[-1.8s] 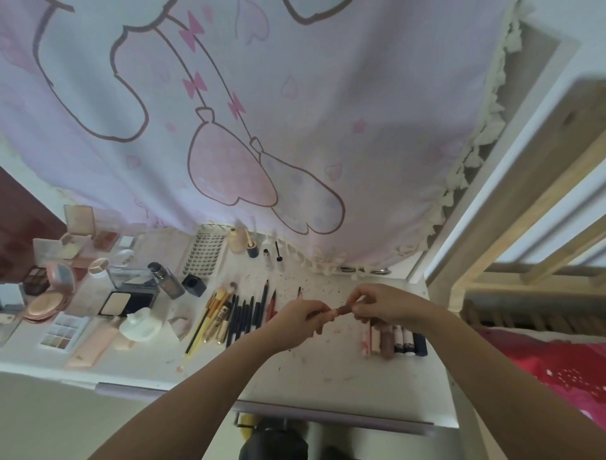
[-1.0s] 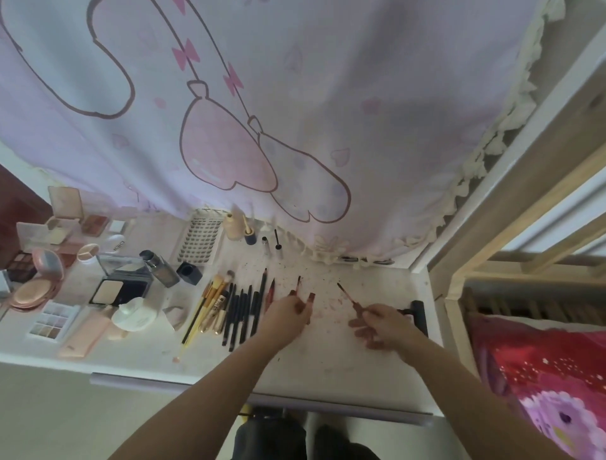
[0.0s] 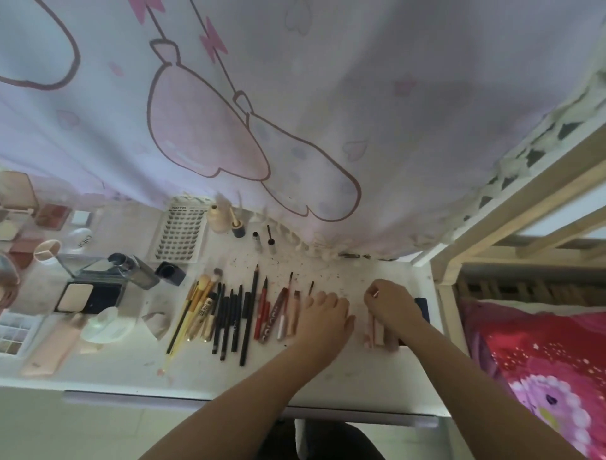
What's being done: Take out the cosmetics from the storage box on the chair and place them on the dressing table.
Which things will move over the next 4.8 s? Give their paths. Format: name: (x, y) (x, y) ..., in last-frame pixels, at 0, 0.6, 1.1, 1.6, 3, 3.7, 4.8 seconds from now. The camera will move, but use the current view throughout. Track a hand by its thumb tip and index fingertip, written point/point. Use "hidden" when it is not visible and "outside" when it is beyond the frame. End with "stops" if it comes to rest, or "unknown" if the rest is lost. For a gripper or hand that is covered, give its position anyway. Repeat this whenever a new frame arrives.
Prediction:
pink lipstick tube: (369, 335) (354, 317) (343, 308) (341, 302) (327, 271) stops
pink lipstick cap: (369, 313) (362, 308) (356, 305) (352, 302) (343, 272) stops
peach lip gloss tube: (380, 333) (380, 333) (380, 333) (380, 333) (380, 333) (380, 333) (338, 307)
black-capped lip gloss wand: hidden hidden hidden hidden hidden (373, 312) (360, 313)
left hand: (350, 312)/(339, 309) (353, 315)/(345, 315) (346, 304)/(341, 304) (342, 298)/(342, 292) (328, 275)/(324, 268) (364, 318)/(353, 315) (339, 305)/(333, 309)
right hand: (368, 290)/(370, 297) (352, 288)/(364, 303) (350, 290)/(354, 314) (347, 289)/(350, 310) (342, 276)/(343, 275) (366, 294)/(374, 296) (344, 283)/(352, 312)

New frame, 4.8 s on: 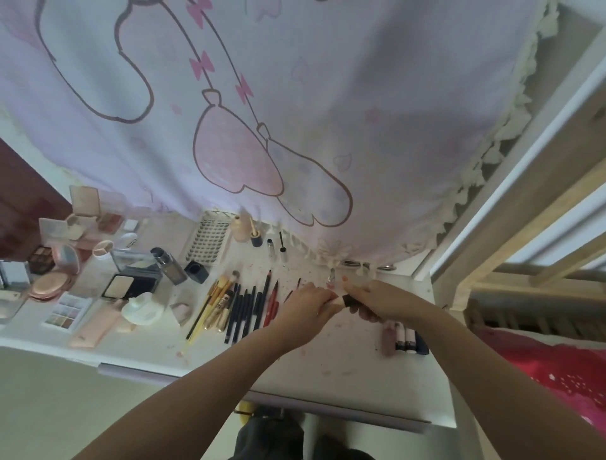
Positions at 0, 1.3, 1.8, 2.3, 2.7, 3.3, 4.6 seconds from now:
peach lip gloss tube: (335, 303) (332, 311) (302, 308) (327, 296) stops
black-capped lip gloss wand: (350, 301) (347, 309) (371, 302) (350, 301) (342, 299) stops
mauve lip gloss tube: (388, 342) (388, 342) (388, 342) (388, 342) (388, 342) (388, 342) (341, 318)
mauve lip gloss wand: (388, 322) (388, 322) (388, 322) (388, 322) (388, 322) (390, 320) (355, 318)
left hand: (336, 301)/(332, 306) (333, 309)/(332, 302) (310, 306)/(308, 300) (329, 297)/(326, 292) (330, 295)/(326, 289) (373, 325)/(371, 322) (349, 321)/(346, 330)
right hand: (340, 279)/(347, 306) (345, 299)/(344, 307) (368, 307)/(369, 305) (347, 306)/(348, 301) (339, 304)/(341, 299) (393, 308)/(390, 307) (346, 307)/(348, 315)

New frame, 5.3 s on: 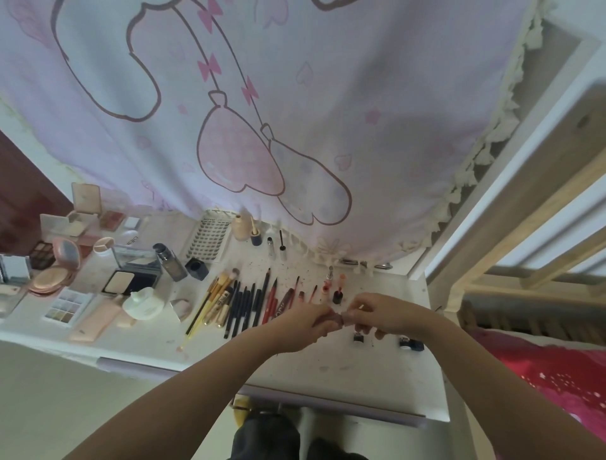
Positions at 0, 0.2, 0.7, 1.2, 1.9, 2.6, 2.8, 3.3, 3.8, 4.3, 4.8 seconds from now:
mauve lip gloss tube: (334, 320) (333, 320) (333, 321) (312, 333) (332, 312) stops
mauve lip gloss wand: (350, 318) (351, 316) (349, 318) (376, 317) (363, 306) (346, 311) stops
pale pink and black lip tint tube: (359, 335) (359, 335) (359, 335) (359, 335) (359, 335) (359, 335) (359, 335) (316, 311) (334, 340) (337, 335) (338, 334)
black and white lip tint wand: (394, 315) (394, 315) (394, 315) (394, 315) (394, 315) (394, 315) (394, 315) (318, 304) (352, 333) stops
left hand: (337, 323)/(341, 325) (337, 322)/(339, 324) (334, 324)/(336, 327) (312, 332)/(310, 345) (340, 318)/(337, 312) (330, 328)/(319, 302) (310, 319)/(297, 307) (318, 311)/(302, 303) (338, 341)/(334, 335) (344, 330)/(345, 332) (344, 332)/(347, 324)
right hand: (340, 312)/(346, 317) (342, 301)/(346, 318) (339, 317)/(344, 317) (370, 317)/(371, 314) (355, 310)/(357, 307) (343, 317)/(351, 304) (353, 330)/(358, 315) (349, 384)/(351, 350) (353, 318)/(348, 337) (348, 328)/(348, 329) (345, 325)/(350, 323)

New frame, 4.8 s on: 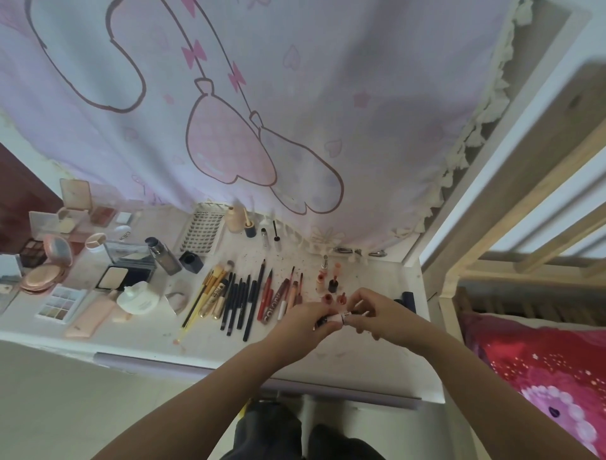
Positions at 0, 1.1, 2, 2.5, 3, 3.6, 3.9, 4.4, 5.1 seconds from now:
pale pink and black lip tint tube: (332, 321) (303, 316) (312, 317) stops
black and white lip tint wand: (348, 318) (362, 308) (334, 321) stops
pale pink and black lip tint tube: hidden hidden hidden hidden (387, 292) (378, 311) (385, 336) (395, 325) (382, 315)
black and white lip tint wand: (398, 303) hidden hidden hidden (397, 283) (399, 304) (405, 328) (418, 316) (436, 295)
left hand: (339, 320)/(342, 311) (308, 319)/(307, 311) (341, 318)/(337, 301) (398, 310)/(384, 308) (388, 291)/(385, 299) (382, 311)/(380, 310) (387, 331)/(387, 342) (398, 315)/(403, 334) (385, 317)/(385, 317)
right hand: (340, 312)/(345, 311) (361, 318)/(356, 313) (376, 312)/(369, 302) (392, 299)/(393, 295) (384, 272)/(396, 287) (389, 308)/(385, 305) (401, 331)/(396, 330) (403, 302)/(409, 328) (432, 302)/(420, 294)

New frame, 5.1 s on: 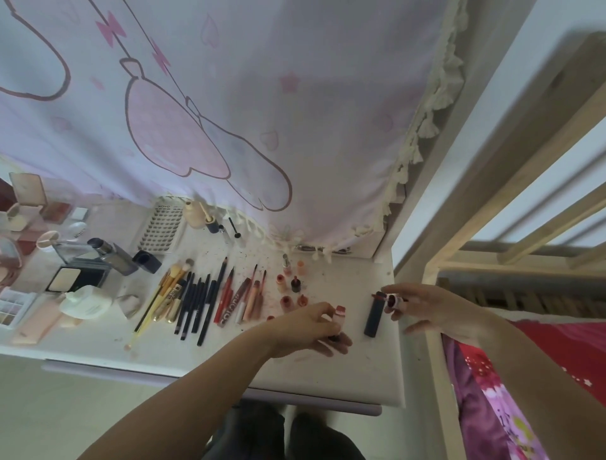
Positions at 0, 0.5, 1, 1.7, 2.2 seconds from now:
pale pink and black lip tint tube: (338, 321) (342, 283) stops
black and white lip tint wand: (392, 302) (370, 277) (357, 277) stops
navy lipstick tube: (372, 324) (372, 324) (372, 324) (354, 328) (331, 330)
navy lipstick cap: (379, 302) (379, 302) (373, 309) (365, 319) (385, 305)
left hand: (341, 323)/(343, 321) (345, 284)/(344, 281) (339, 280)/(338, 281) (361, 325)/(350, 331) (333, 335)/(335, 329)
right hand: (392, 306)/(381, 297) (369, 285)/(363, 274) (353, 280)/(352, 276) (357, 302)/(367, 317) (388, 303)/(378, 300)

